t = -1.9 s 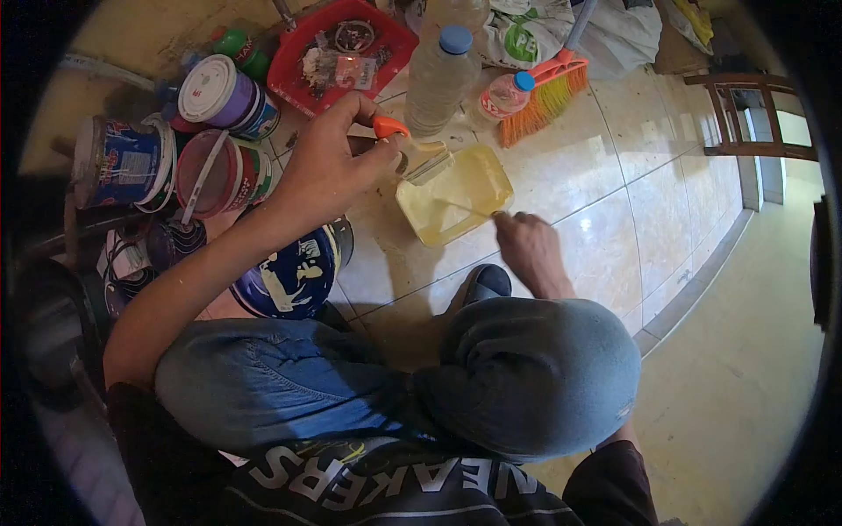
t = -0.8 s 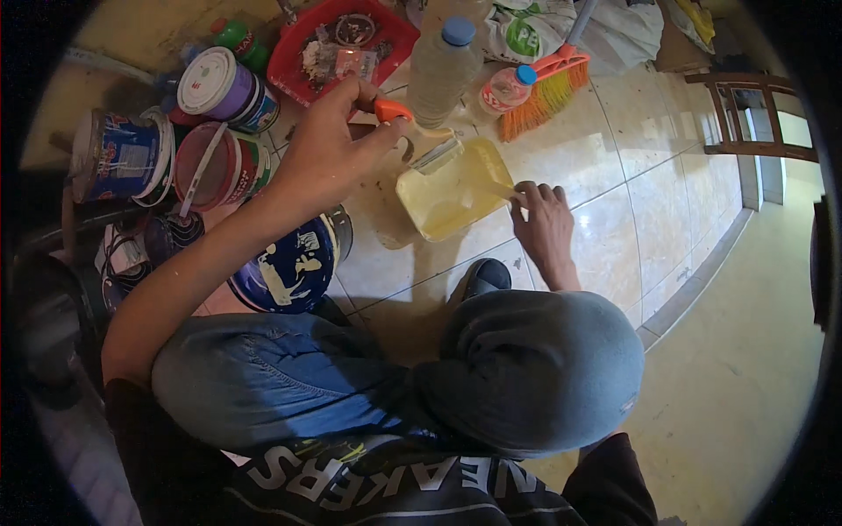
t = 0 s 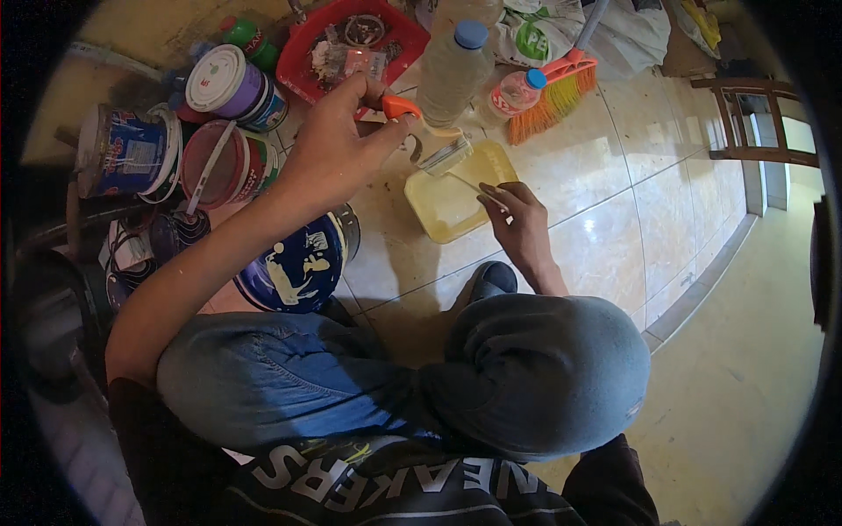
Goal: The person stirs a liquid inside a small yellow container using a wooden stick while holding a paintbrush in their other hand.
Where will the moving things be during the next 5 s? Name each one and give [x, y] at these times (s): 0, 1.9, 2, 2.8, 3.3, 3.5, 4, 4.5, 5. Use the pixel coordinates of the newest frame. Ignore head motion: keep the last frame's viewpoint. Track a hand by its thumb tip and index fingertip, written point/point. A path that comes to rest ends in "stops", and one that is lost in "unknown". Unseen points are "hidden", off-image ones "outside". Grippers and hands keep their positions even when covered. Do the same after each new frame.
wooden stirring stick: [478, 189] [506, 199] [507, 193] [468, 221] [505, 192] [459, 226] [488, 200] [467, 218] [498, 197]
left hand: [405, 122]/[389, 104] [410, 124]/[398, 109] stops
right hand: [486, 200]/[486, 190] [523, 205]/[520, 197] [525, 199]/[522, 191] [489, 230]/[488, 222] [516, 200]/[512, 193] [483, 248]/[481, 233] [501, 235]/[498, 219] [493, 245]/[491, 228] [507, 231]/[506, 214]

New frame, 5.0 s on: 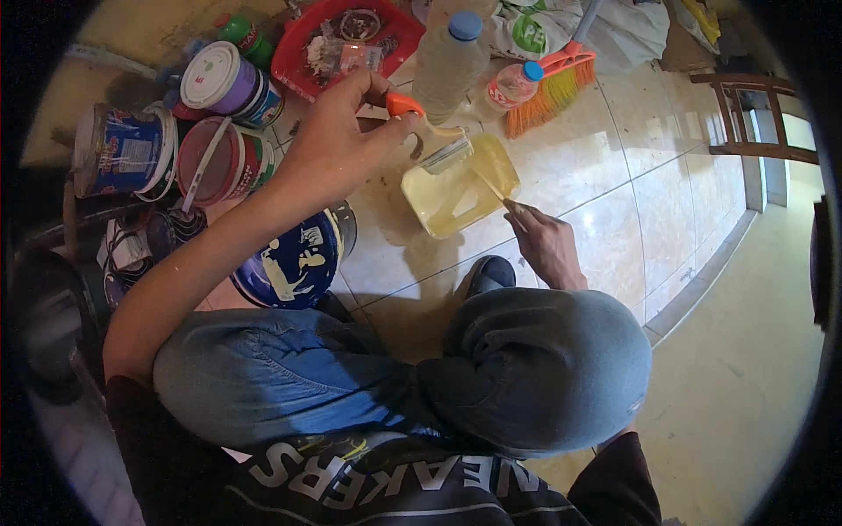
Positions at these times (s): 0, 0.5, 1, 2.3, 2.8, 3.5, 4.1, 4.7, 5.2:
wooden stirring stick: [495, 191] [448, 207] [473, 212] [455, 213] [496, 198] [507, 179] [505, 190] [466, 207] [471, 215]
left hand: [407, 119]/[397, 102] [408, 118]/[398, 102] [412, 126]/[402, 109] [419, 112]/[406, 108] [422, 110]/[411, 106] [422, 98]/[409, 98] [409, 104]/[397, 94] [407, 98]/[394, 94] [407, 96]/[393, 93]
right hand: [504, 225]/[503, 208] [475, 237]/[471, 220] [492, 236]/[489, 219] [488, 238]/[485, 222] [503, 225]/[502, 210] [514, 201]/[511, 190] [517, 210]/[515, 198] [495, 229]/[492, 217] [501, 236]/[497, 224]

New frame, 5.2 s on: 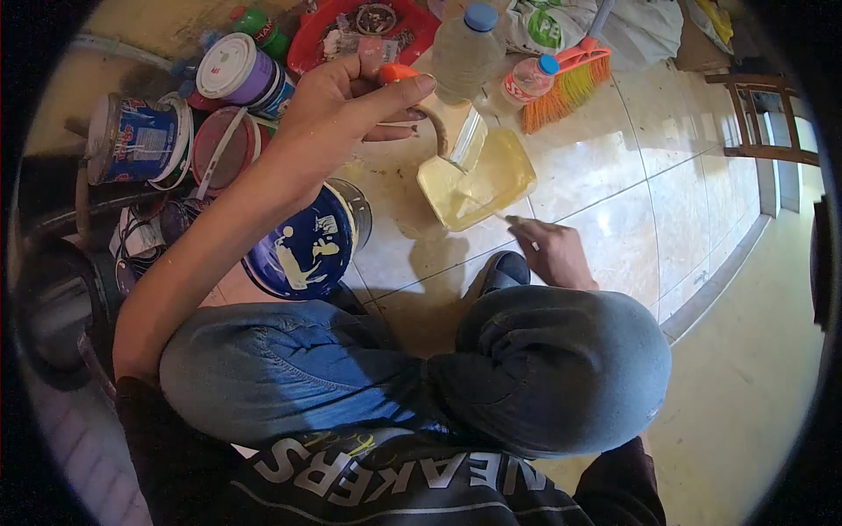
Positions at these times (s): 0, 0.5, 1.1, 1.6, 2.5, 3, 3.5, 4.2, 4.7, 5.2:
paintbrush with orange-tipped handle: [443, 113] [446, 115] [447, 118] [451, 125] [453, 126] [467, 119] [466, 125] [449, 129] stops
wooden stirring stick: [488, 208] [522, 163] [469, 215] [508, 196] [519, 186] [485, 212] [485, 215] [493, 193] [513, 189] [513, 194]
left hand: [425, 83]/[411, 81] [427, 82]/[414, 84] [455, 112]/[428, 101] [439, 102]/[422, 100] [426, 102]/[411, 100] [463, 106]/[442, 95] [468, 112]/[443, 104] [411, 104]/[400, 98] stops
right hand: [518, 230]/[514, 218] [533, 186]/[532, 177] [500, 229]/[496, 217] [527, 216]/[525, 205] [525, 200]/[535, 209] [505, 215]/[507, 215] [515, 213]/[512, 213] [521, 193]/[524, 191] [541, 183]/[543, 185] [519, 216]/[527, 215]

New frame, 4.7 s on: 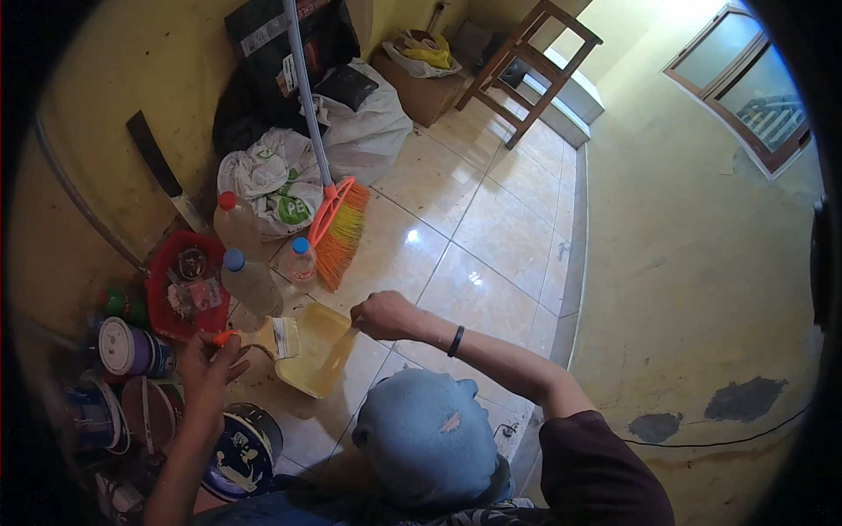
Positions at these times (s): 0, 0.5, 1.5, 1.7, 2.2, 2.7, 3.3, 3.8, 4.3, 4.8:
paintbrush with orange-tipped handle: [262, 338] [261, 337] [266, 337] [260, 340] [264, 332] [259, 340] [255, 341] [262, 340] [263, 340] [275, 349]
wooden stirring stick: [343, 342] [347, 345] [346, 354] [331, 377] [337, 376] [320, 361] [328, 387] [321, 366] [323, 366] [327, 355]
left hand: [230, 338]/[226, 337] [231, 337]/[226, 336] [241, 336]/[237, 334] [232, 340]/[229, 334] [238, 333]/[234, 327] [243, 336]/[236, 337] [238, 336]/[232, 337] [235, 341]/[229, 338] [241, 340]/[230, 339] [258, 345]/[245, 343]
right hand: [357, 325]/[362, 323] [361, 356]/[367, 351] [367, 365]/[362, 360] [348, 376]/[342, 371] [355, 367]/[345, 361] [342, 367]/[338, 359] [354, 393]/[340, 385] [339, 364]/[334, 362] [334, 371]/[329, 365] [340, 360]/[337, 355]

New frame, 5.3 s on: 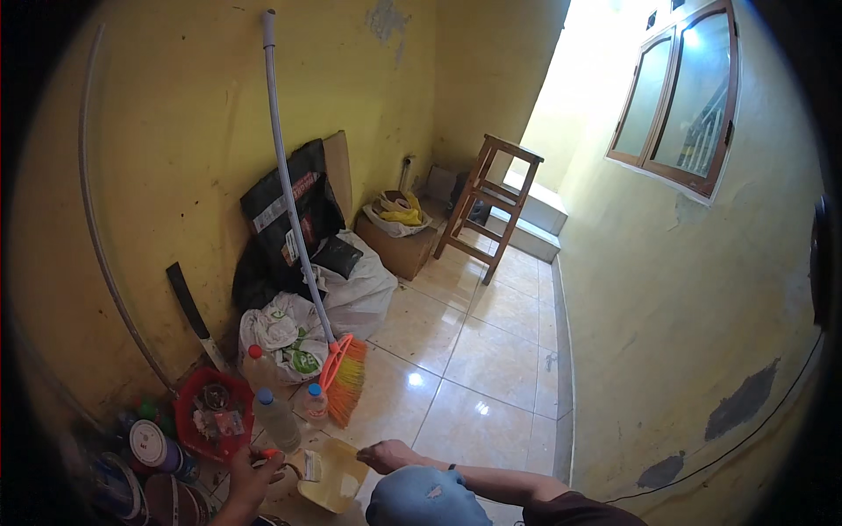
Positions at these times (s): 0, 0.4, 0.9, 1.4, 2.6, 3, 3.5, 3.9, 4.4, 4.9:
paintbrush with orange-tipped handle: [295, 460] [292, 461] [298, 460] [300, 457] [292, 466] [287, 456] [282, 455] [277, 456] [278, 456] [285, 458]
wooden stirring stick: [354, 456] [344, 484] [340, 492] [345, 470] [343, 457] [341, 480] [343, 465] [328, 477] [349, 494] [349, 479]
left hand: [275, 456]/[265, 455] [276, 457]/[264, 455] [280, 456]/[269, 454] [281, 453]/[270, 449] [275, 468]/[263, 460] [278, 456]/[270, 454] [266, 447]/[259, 449] stops
right hand: [361, 463]/[357, 460] [363, 478]/[356, 477] [362, 495]/[356, 492] [356, 472]/[354, 468] [355, 463]/[347, 460] [359, 485]/[354, 481] [356, 470]/[352, 466] [345, 490]/[340, 481] [365, 490]/[356, 486] [356, 464]/[356, 465]

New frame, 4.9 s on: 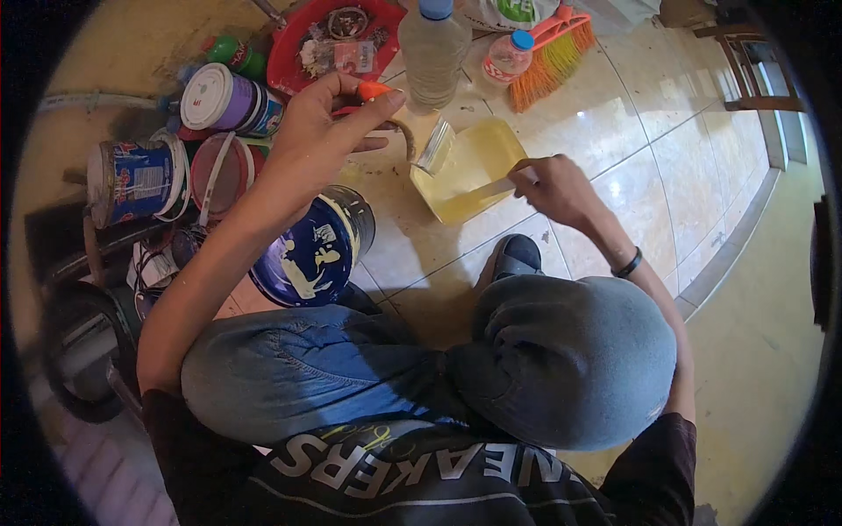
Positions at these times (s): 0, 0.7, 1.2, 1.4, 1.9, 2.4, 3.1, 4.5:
paintbrush with orange-tipped handle: [416, 126] [422, 144] [423, 148] stops
wooden stirring stick: [488, 191] [484, 205] [519, 173] [507, 187] [503, 185] [502, 193] [500, 190] [485, 204]
left hand: [388, 96]/[378, 98] [418, 130]/[399, 126] [428, 132]/[405, 123] [432, 130]/[407, 120] [436, 130]/[410, 119] stops
right hand: [513, 177]/[511, 176] [511, 204]/[510, 200] [536, 179]/[540, 175] [527, 189]/[535, 188] [519, 187]/[528, 188] [518, 198]/[521, 195] [514, 190]/[523, 185] [498, 208]/[504, 201]

